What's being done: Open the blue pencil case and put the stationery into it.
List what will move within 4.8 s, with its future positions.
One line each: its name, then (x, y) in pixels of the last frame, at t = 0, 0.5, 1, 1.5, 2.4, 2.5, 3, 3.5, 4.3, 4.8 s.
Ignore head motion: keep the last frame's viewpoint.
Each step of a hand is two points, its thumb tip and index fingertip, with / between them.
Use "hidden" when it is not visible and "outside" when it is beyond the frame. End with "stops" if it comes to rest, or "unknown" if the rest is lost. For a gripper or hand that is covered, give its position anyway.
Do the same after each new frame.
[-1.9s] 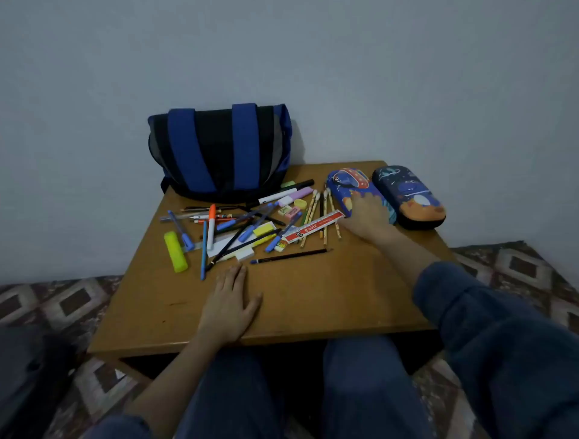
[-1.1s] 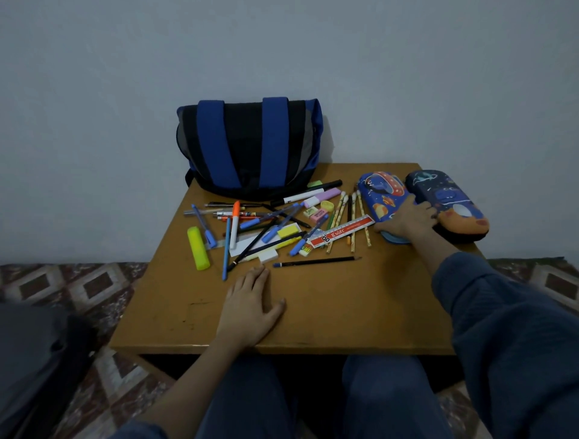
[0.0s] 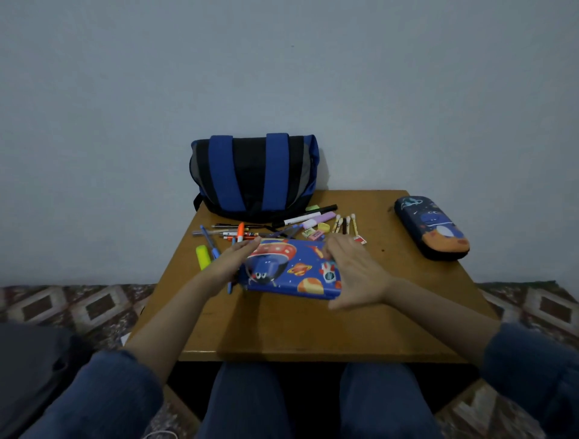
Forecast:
blue space-print pencil case: (289, 268) (288, 247) (324, 236) (337, 243) (350, 243) (348, 243) (336, 251) (340, 306) (344, 259) (332, 285)
left hand: (262, 238)/(257, 242) (249, 257)/(241, 253) (296, 268)/(282, 263) (307, 287)/(310, 289) (320, 288)/(300, 273) (318, 286)/(305, 276) (275, 274)/(275, 270) (265, 254)/(263, 264) (276, 271)/(281, 273) (314, 262)/(304, 247)
right hand: (321, 301)/(322, 257) (310, 268)/(347, 198) (318, 233)/(326, 235) (332, 233)/(339, 244) (342, 236)/(349, 246) (343, 236)/(349, 247) (341, 240)/(338, 245) (352, 283)/(331, 294) (352, 245)/(347, 248) (330, 266)/(332, 263)

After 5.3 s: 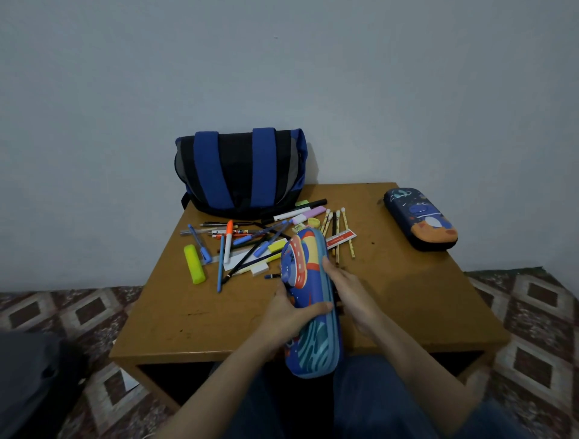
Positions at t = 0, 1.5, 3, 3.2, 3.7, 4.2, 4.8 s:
blue space-print pencil case: (309, 299) (366, 320) (364, 318) stops
left hand: (335, 304)/(305, 282) (304, 301)/(297, 278) (305, 303)/(302, 282) (305, 303)/(303, 282) (306, 304)/(302, 283) (303, 304)/(303, 284) (298, 285)/(299, 280)
right hand: (320, 257)/(308, 270) (405, 288)/(399, 275) (321, 351)/(311, 308) (320, 333)/(310, 310) (315, 292)/(324, 290) (311, 263)/(319, 264) (330, 263)/(333, 266)

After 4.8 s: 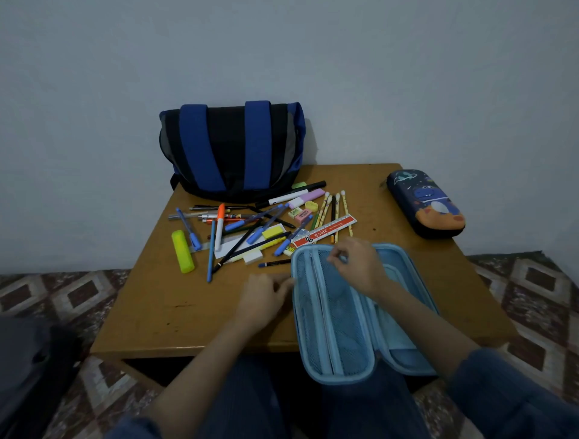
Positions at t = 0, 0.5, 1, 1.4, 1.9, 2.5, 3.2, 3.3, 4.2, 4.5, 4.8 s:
black pencil with blue end: (275, 263) (284, 264) (284, 247) (275, 234) (302, 277) (317, 304) hidden hidden hidden hidden hidden
left hand: (293, 276)/(295, 270) (282, 258)/(285, 245) (253, 253)/(251, 244) (267, 244)/(271, 255) (304, 292)/(304, 297) (318, 317)/(317, 318) (337, 298)/(328, 305) (340, 303)/(330, 307) (303, 242)/(302, 249) (306, 228)/(304, 233) (315, 221)/(312, 226)
right hand: (329, 252)/(331, 255) (339, 274)/(336, 263) (337, 276)/(336, 265) (324, 272)/(337, 278) (316, 287)/(334, 287) (330, 281)/(339, 294) (351, 271)/(354, 249) (351, 270)/(351, 249) (354, 261)/(362, 241) (353, 259)/(359, 242) (354, 251)/(364, 240)

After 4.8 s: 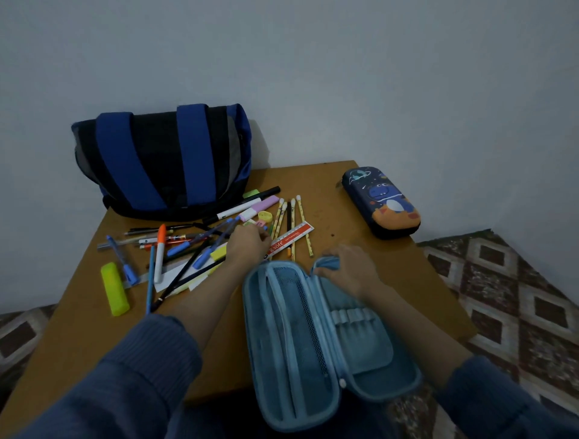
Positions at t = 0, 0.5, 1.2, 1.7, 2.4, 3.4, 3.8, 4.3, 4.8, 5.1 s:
yellow pencil with white cap: (275, 222) (277, 222) (277, 219) (272, 210) (252, 277) (296, 335) (297, 334) (300, 334) (300, 339) (300, 340)
left hand: (267, 234)/(266, 239) (285, 227)/(267, 232) (281, 228)/(267, 224) (270, 210)/(264, 217) (254, 276)/(243, 264) (289, 328)/(282, 328) (286, 323)/(285, 329) (292, 308)/(288, 311) (282, 285)/(282, 276) (289, 291)/(273, 271)
right hand: (311, 264)/(321, 250) (311, 265)/(318, 253) (310, 263)/(318, 253) (310, 263)/(318, 253) (301, 278)/(312, 253) (300, 277)/(312, 254) (310, 273)/(316, 251) (319, 272)/(330, 254) stops

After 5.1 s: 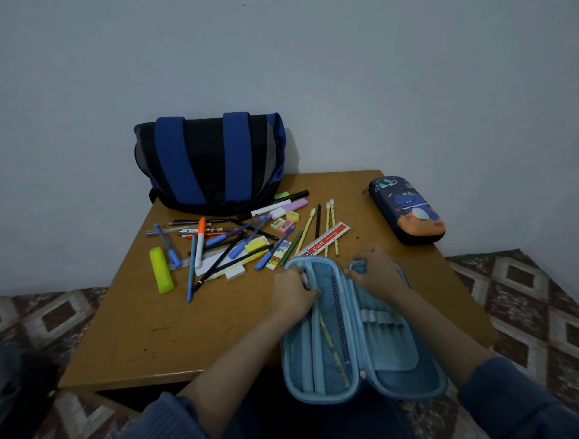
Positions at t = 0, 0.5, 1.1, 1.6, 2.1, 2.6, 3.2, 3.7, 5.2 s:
yellow pencil with white cap: (305, 233) (305, 233) (305, 233) (305, 233) (307, 235) (303, 234) (283, 213) (289, 270) (327, 332)
left hand: (317, 283)/(303, 265) (318, 294)/(309, 298) (317, 285)/(314, 290) (292, 234)/(289, 240) (312, 239)/(295, 239) (304, 235)/(295, 232) (294, 219)/(289, 221) (295, 282)/(297, 281) (315, 309)/(314, 314)

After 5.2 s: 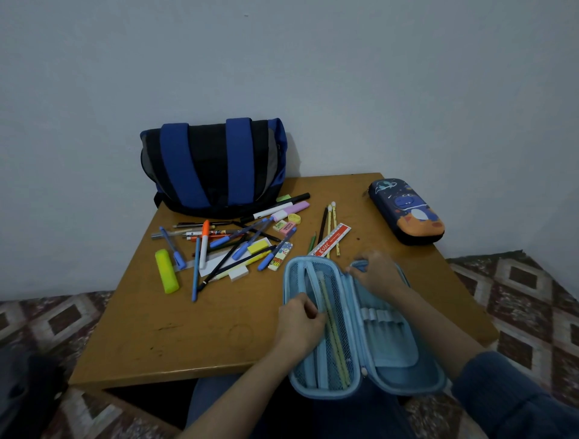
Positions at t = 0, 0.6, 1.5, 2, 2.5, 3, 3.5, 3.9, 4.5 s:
yellow pencil with white cap: (336, 228) (336, 228) (313, 219) (317, 219) (315, 216) (322, 220) (312, 194) (284, 263) (318, 330)
yellow pencil with white cap: (328, 231) (328, 231) (313, 216) (313, 214) (305, 230) stops
red and white ruler: (329, 242) (329, 242) (304, 228) hidden hidden hidden (287, 253) stops
black pencil: (322, 228) (322, 228) (309, 213) (307, 217) hidden hidden hidden (304, 223) (304, 223)
left hand: (317, 308)/(315, 312) (310, 244)/(310, 249) (315, 239)/(306, 237) (299, 235)/(296, 227) (310, 225)/(303, 221) (318, 224)/(307, 221) (314, 199)/(311, 206) (289, 264)/(287, 263) (315, 315)/(317, 333)
right hand: (345, 265)/(355, 256) (349, 261)/(356, 266) (346, 262)/(353, 262) (346, 261)/(354, 258) (346, 259)/(353, 255) (346, 261)/(354, 256) (345, 263)/(354, 264) (348, 264)/(356, 272) (348, 263)/(356, 268)

